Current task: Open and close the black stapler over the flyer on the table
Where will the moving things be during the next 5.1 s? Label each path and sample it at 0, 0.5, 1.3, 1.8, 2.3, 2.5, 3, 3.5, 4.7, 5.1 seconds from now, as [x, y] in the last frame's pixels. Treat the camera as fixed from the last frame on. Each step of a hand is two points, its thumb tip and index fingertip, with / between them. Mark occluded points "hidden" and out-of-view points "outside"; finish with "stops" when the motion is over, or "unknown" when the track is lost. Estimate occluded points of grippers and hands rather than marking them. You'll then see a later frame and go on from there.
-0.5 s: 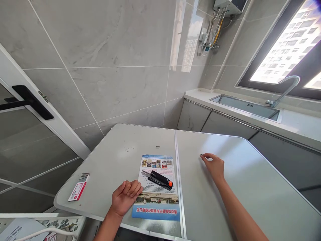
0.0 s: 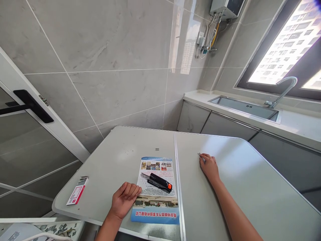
blue and white printed flyer: [156, 188] [156, 188] [157, 187] [159, 190] [172, 192] stops
black stapler with orange button: [159, 182] [159, 182] [157, 182] [160, 184] [174, 186] stops
left hand: [128, 180]/[124, 195] [140, 184]/[138, 179] [140, 181]/[143, 179] [143, 182]/[146, 181] [154, 184]/[157, 183] [155, 184]/[157, 183] [156, 184]/[156, 182] [156, 184]/[156, 182] [156, 183]/[156, 181] [154, 182]/[155, 181]
right hand: [201, 158]/[199, 156] [180, 192]/[174, 189] [174, 191]/[170, 181] [175, 193]/[170, 185] [192, 192]/[189, 184] [208, 191]/[200, 184] [221, 201]/[210, 195] [216, 210]/[202, 200] [206, 202]/[202, 195] [188, 182]/[187, 178]

